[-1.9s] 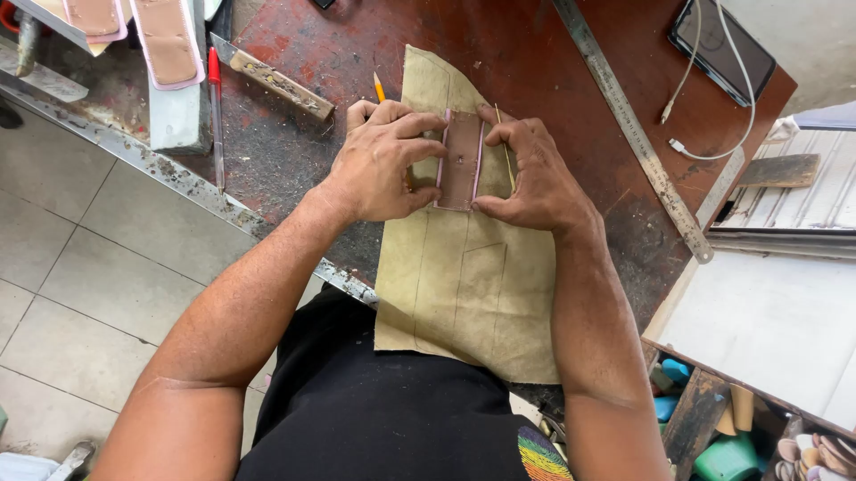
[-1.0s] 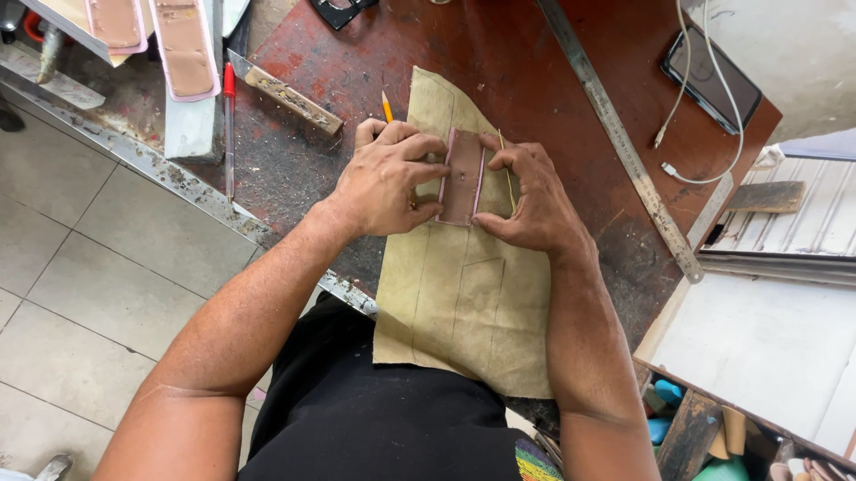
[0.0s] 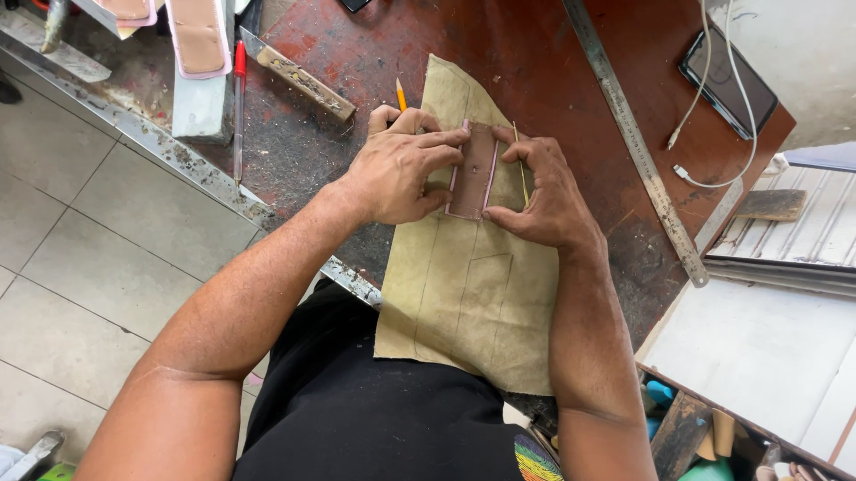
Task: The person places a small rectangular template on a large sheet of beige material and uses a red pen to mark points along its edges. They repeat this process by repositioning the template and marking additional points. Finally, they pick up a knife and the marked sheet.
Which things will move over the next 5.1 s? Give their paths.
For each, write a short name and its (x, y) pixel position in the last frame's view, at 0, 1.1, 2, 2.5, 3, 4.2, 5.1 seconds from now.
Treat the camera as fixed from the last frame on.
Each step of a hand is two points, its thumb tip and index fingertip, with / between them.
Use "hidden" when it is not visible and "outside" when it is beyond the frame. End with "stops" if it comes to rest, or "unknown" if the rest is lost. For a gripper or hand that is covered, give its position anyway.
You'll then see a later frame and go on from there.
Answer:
left hand: (448, 198)/(456, 164) (446, 209)/(460, 163) (451, 198)/(454, 170) (448, 194)/(467, 126) (449, 192)/(459, 165) stops

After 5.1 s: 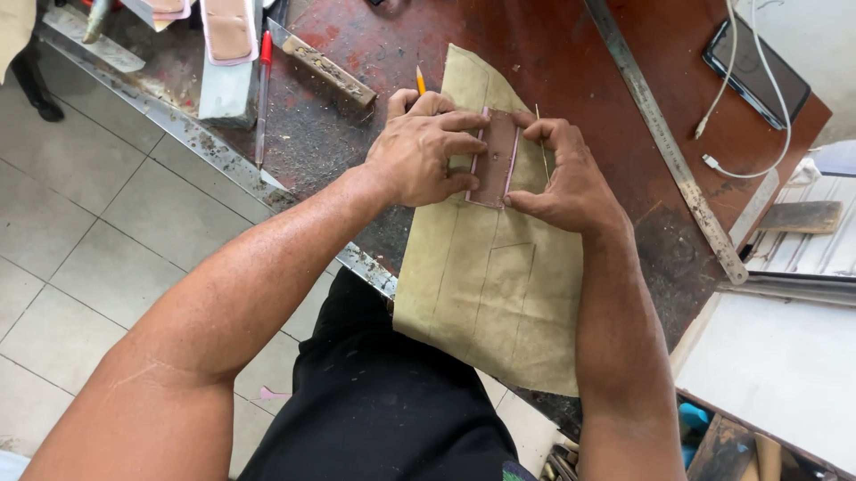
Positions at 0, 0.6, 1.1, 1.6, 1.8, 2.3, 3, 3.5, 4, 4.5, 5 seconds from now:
thin brass-colored marking stick: (543, 147) (541, 149) (544, 147) (547, 148) (568, 135) (570, 126) (557, 121) (553, 122) (545, 186) (545, 196) (545, 162)
left hand: (476, 185)/(483, 150) (474, 187)/(483, 152) (472, 186)/(494, 124) (496, 190)/(484, 159) (494, 181)/(497, 154) (498, 190)/(501, 152) (509, 191)/(516, 134) (506, 197)/(511, 139) (510, 193)/(504, 151) stops
right hand: (501, 203)/(526, 135) (511, 204)/(525, 143) (502, 202)/(526, 133) (503, 202)/(525, 128) (539, 162)/(545, 118) (554, 126)/(545, 120) (548, 120)/(545, 116) (548, 121)/(541, 126) (530, 192)/(529, 192) (528, 198)/(528, 204) (533, 159)/(535, 162)

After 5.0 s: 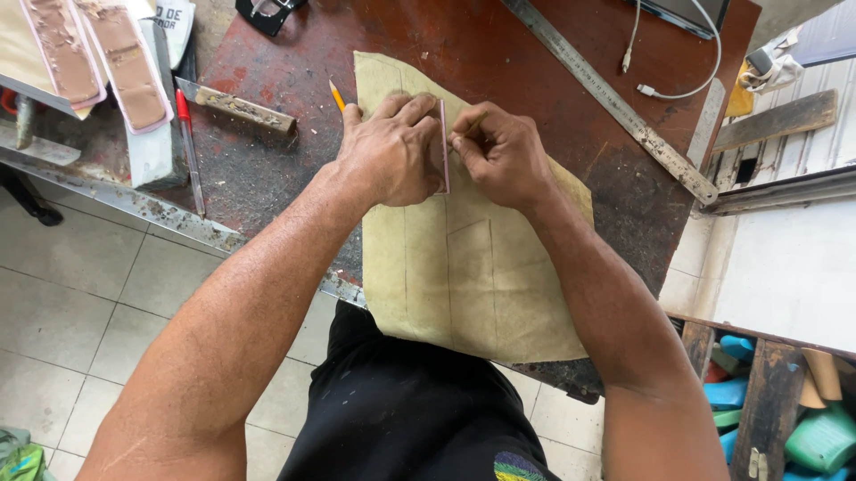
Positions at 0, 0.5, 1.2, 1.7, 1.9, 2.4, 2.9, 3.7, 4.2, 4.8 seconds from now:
thin brass-colored marking stick: (467, 138) (471, 149) (477, 165) (474, 172) (468, 177) (478, 172) (468, 130) (473, 91) (475, 66) (440, 118)
right hand: (456, 138)/(456, 140) (452, 84)/(454, 89) (461, 173)/(462, 175) (458, 182)/(453, 182) (444, 187)/(442, 185) (461, 181)/(459, 185) (457, 134)/(455, 128) (436, 80)/(437, 74) (453, 72)/(459, 70) (425, 123)/(432, 122)

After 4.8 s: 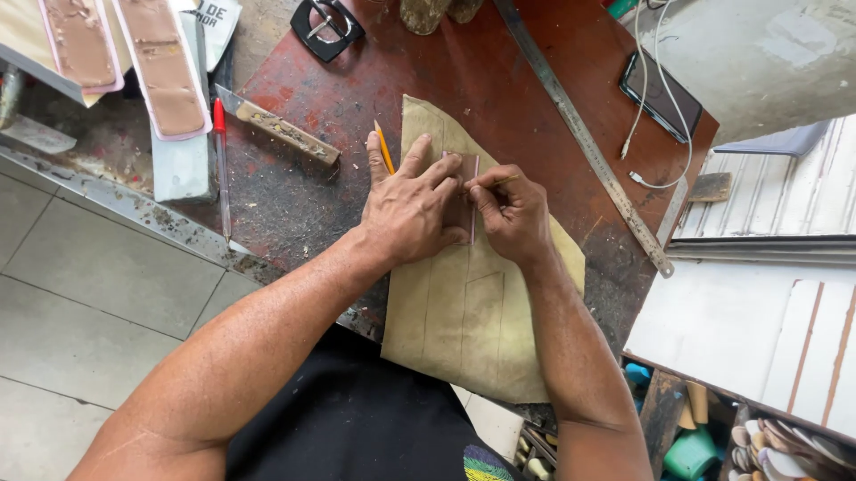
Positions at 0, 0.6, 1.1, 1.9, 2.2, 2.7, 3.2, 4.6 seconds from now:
pink and brown rectangular template: (460, 203) (465, 218) (466, 207) (468, 189) (462, 178) (462, 203) stops
thin brass-colored marking stick: (492, 186) (359, 107) (302, 114) (314, 127) stops
red-capped pen: (222, 168) (222, 168) (222, 168) (230, 153) (349, 157) (517, 163) (528, 181) (516, 195)
left hand: (463, 238)/(455, 182) (466, 231)/(460, 189) (452, 225)/(454, 196) (459, 220)/(465, 179) (464, 232)/(463, 182) stops
right hand: (472, 184)/(479, 184) (394, 139)/(364, 100) (322, 136)/(313, 116) (239, 220)/(246, 233) (240, 186)/(217, 189) (478, 185)/(475, 176) (474, 195)/(478, 183) (464, 195)/(470, 196)

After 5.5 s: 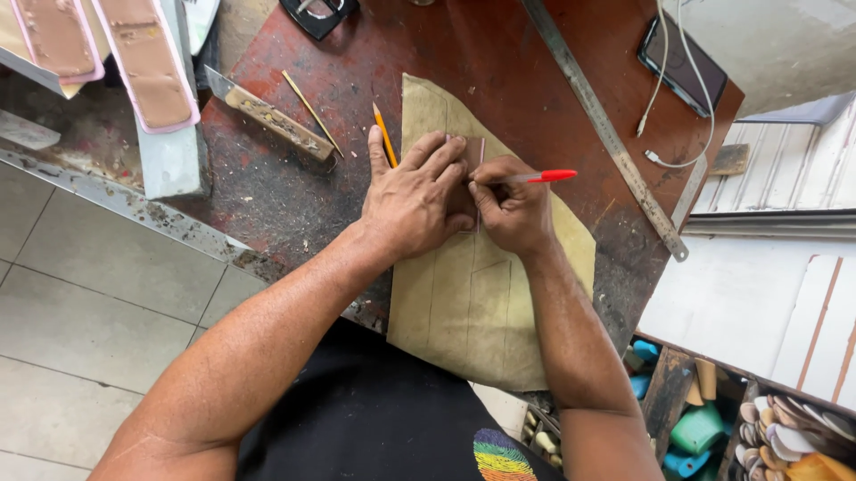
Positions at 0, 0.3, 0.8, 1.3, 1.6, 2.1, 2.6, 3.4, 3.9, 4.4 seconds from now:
red-capped pen: (524, 179) (525, 179) (529, 175) (528, 177) (525, 176) (524, 170) (517, 148) (528, 153) (527, 161) (557, 163)
right hand: (471, 181)/(478, 183) (471, 180)/(478, 182) (472, 180)/(480, 181) (473, 178)/(480, 180) (469, 179)/(478, 180) (469, 179)/(476, 178) (472, 178)/(474, 176) (475, 182)/(476, 175) (480, 179)/(477, 177) (491, 174)/(501, 167)

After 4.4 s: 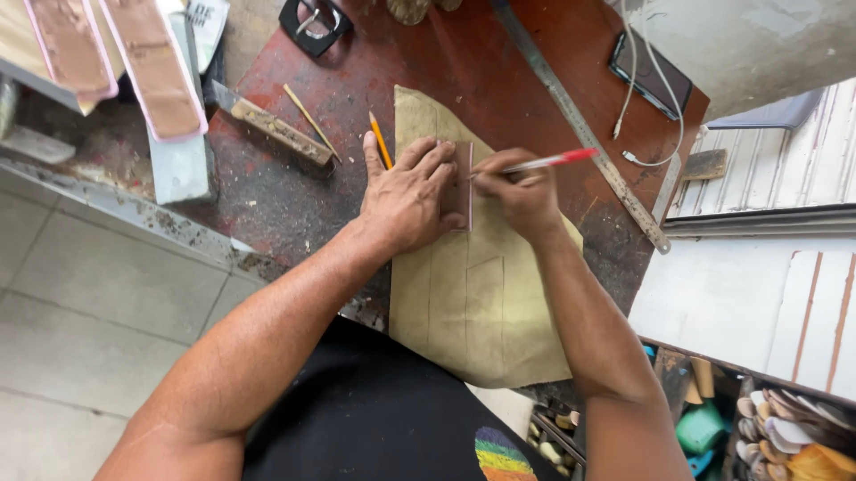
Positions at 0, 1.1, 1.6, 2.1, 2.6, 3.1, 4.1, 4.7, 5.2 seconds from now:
pink and brown rectangular template: (456, 188) (395, 246) (375, 247) (378, 253) (335, 252) (277, 318) (299, 241) stops
red-capped pen: (535, 164) (559, 194) (518, 181) (518, 185) (426, 138) (352, 146) (354, 158) stops
left hand: (461, 224)/(452, 169) (364, 229)/(374, 240) (334, 242)/(349, 245) (338, 245)/(353, 248) (306, 270)/(303, 254) (251, 332)/(243, 315) (185, 250)/(155, 221) (126, 241)/(110, 228) (163, 216)/(145, 202)
right hand: (474, 178)/(483, 171) (509, 166)/(500, 162) (465, 188)/(471, 183) (464, 188)/(472, 186) (423, 200)/(434, 137) (332, 198)/(339, 158) (317, 269)/(313, 239) (321, 314)/(321, 295) (348, 333)/(355, 312)

